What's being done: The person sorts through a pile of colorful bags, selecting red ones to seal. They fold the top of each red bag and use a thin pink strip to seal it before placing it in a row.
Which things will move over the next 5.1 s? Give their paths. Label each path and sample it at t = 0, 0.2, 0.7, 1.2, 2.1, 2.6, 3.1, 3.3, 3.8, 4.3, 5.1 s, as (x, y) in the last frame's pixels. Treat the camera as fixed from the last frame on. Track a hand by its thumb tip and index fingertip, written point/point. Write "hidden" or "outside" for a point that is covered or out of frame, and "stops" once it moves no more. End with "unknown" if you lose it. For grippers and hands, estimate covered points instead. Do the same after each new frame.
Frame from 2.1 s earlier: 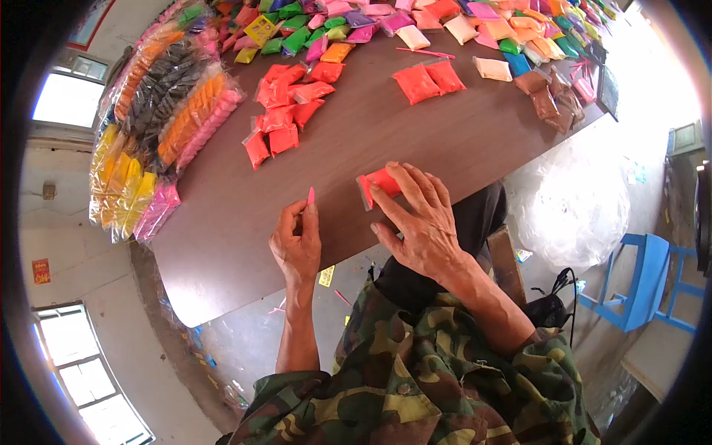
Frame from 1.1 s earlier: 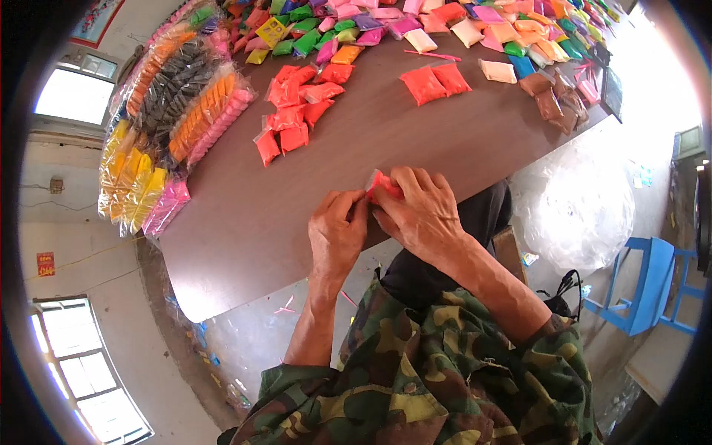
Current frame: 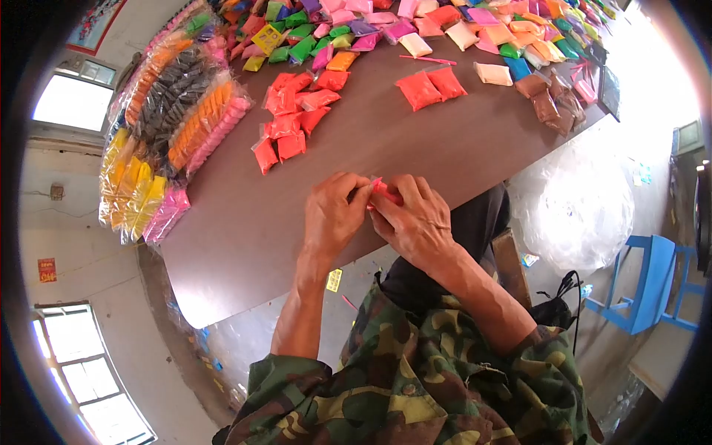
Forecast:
thin pink plastic tool: (374, 182) (365, 170) (357, 207) (344, 205) (364, 176) (364, 190) (346, 200) (357, 207) (346, 198) (359, 213) (355, 224)
small red bag: (386, 194) (379, 193) (381, 194) (376, 194) (379, 194) (376, 194) (378, 196) (379, 199) (380, 199) (374, 208) (373, 211)
left hand: (370, 185)/(366, 186) (357, 175)/(355, 171) (348, 219)/(345, 215) (335, 219)/(333, 223) (354, 185)/(350, 190) (354, 198)/(349, 204) (339, 211)/(334, 217) (347, 217)/(343, 223) (339, 209)/(334, 216) (349, 224)/(346, 230) (349, 234)/(344, 238)

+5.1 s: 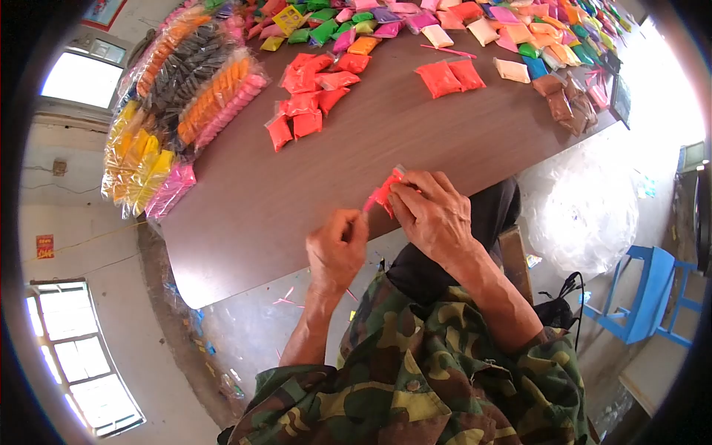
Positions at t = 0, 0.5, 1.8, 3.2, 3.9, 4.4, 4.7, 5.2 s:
thin pink plastic tool: (368, 205) (372, 209) (351, 203) (322, 186) stops
small red bag: (388, 192) (388, 193) (386, 191) (388, 190) (464, 161) (475, 72) (466, 70) (465, 69)
left hand: (362, 214)/(357, 218) (365, 220)/(361, 223) (345, 217)/(341, 223) (318, 198)/(315, 207) stops
right hand: (393, 200)/(399, 193) (396, 198)/(399, 190) (392, 191)/(402, 191) (378, 234)/(381, 193) (470, 186)/(466, 168) (489, 91)/(486, 73) (479, 84)/(473, 69) (483, 83)/(471, 63)

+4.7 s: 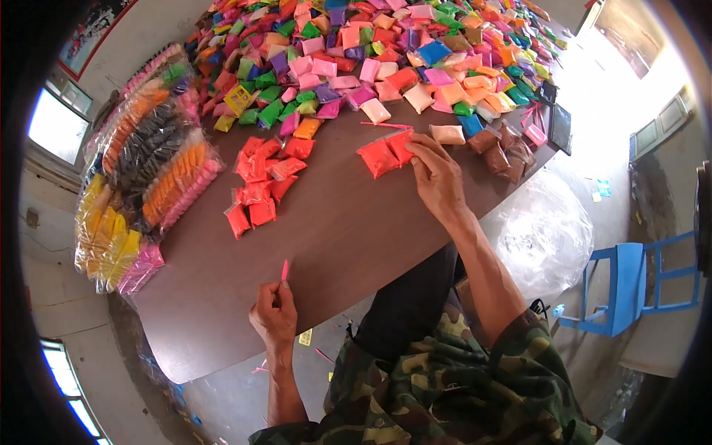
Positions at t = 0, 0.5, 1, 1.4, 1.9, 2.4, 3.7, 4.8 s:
thin pink plastic tool: (285, 271) (285, 271) (267, 247) (295, 257) (333, 270) (323, 275) stops
small red bag: (263, 212) (263, 212) (263, 212) (263, 212) (319, 238) stops
small red bag: (238, 220) (238, 220) (238, 220) (239, 217) (302, 261) (293, 265) stops
left hand: (282, 282)/(279, 289) (282, 282)/(279, 288) (266, 262)/(262, 266) (259, 227)/(254, 228) (326, 282)/(320, 282) (316, 288)/(311, 287) (322, 292)/(315, 290) (317, 289)/(312, 286)
right hand: (416, 158)/(408, 145) (420, 155)/(407, 139) (426, 197)/(421, 182) (425, 196)/(420, 186) (423, 198)/(418, 188) (420, 200)/(416, 191) (413, 204)/(411, 198) (341, 245)/(323, 225)

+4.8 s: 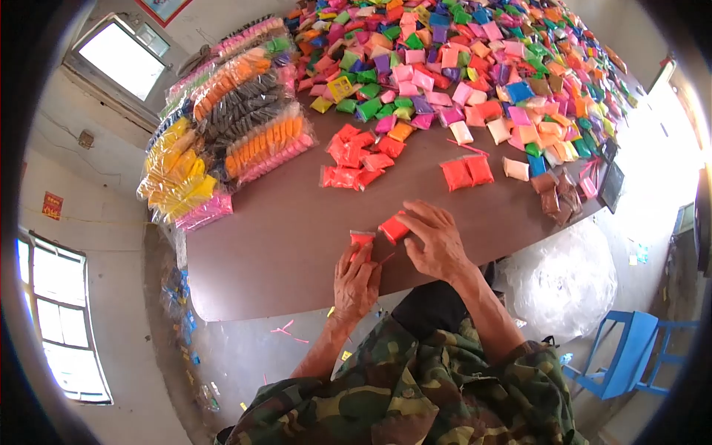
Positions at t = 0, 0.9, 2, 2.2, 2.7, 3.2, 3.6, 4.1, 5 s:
thin pink plastic tool: (386, 259) (393, 256) hidden hidden hidden hidden (383, 262) (395, 261) (410, 246)
small red bag: (395, 228) (411, 256) hidden hidden hidden hidden (408, 256) stops
small red bag: (360, 244) (341, 241) stops
left hand: (378, 269)/(374, 265) (393, 260)/(391, 256) (394, 263)/(391, 258) (394, 262)/(392, 257) (387, 256)/(386, 254) (381, 260)/(376, 256) (377, 271)/(376, 266) (390, 266)/(386, 265) (406, 249)/(396, 249)
right hand: (411, 238)/(402, 218) (411, 271)/(408, 248) (405, 268)/(403, 247) (408, 269)/(404, 248) (407, 272)/(405, 255) (405, 266)/(408, 259) stops

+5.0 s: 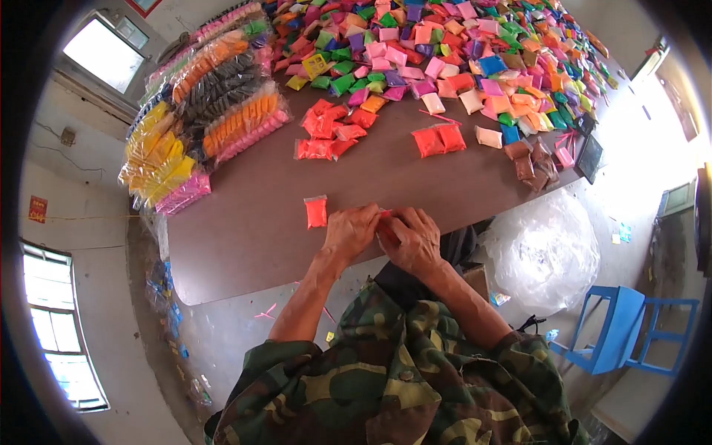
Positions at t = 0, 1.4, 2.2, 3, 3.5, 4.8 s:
thin pink plastic tool: (384, 212) (371, 198) (365, 228) (363, 229) hidden hidden
left hand: (380, 215)/(370, 216) (364, 203)/(358, 204) (358, 233)/(355, 233) (359, 235)/(353, 238) (367, 238)/(364, 237) (381, 223)/(373, 223)
right hand: (384, 233)/(386, 220) (383, 235)/(388, 221) (388, 242)/(384, 227) (387, 256)/(379, 231) (395, 256)/(384, 235) (396, 253)/(387, 234)

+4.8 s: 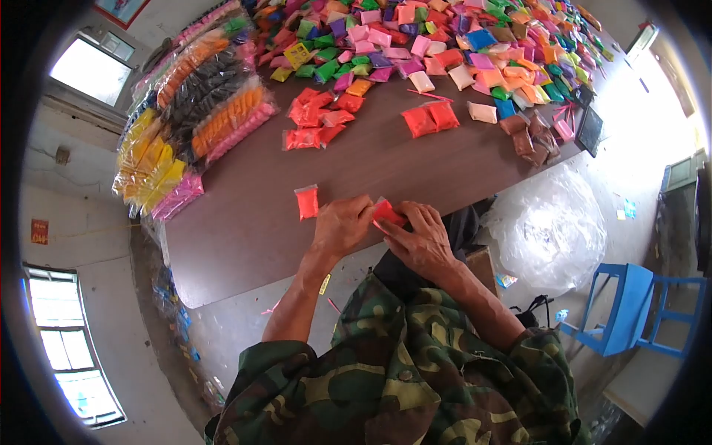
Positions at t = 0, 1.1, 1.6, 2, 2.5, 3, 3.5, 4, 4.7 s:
left hand: (375, 209)/(366, 210) (377, 211)/(369, 211) (373, 201)/(366, 203) (379, 225)/(375, 224) (364, 224)/(364, 222) (367, 223)/(362, 224) (356, 225)/(352, 227) (344, 228)/(340, 230) (341, 224)/(337, 226)
right hand: (393, 239)/(381, 220) (391, 235)/(382, 218) (395, 237)/(389, 215) (406, 217)/(400, 198) (397, 218)/(386, 200) (391, 218)/(390, 205) (382, 222)/(377, 205) (377, 229)/(379, 205) (370, 250)/(373, 213)

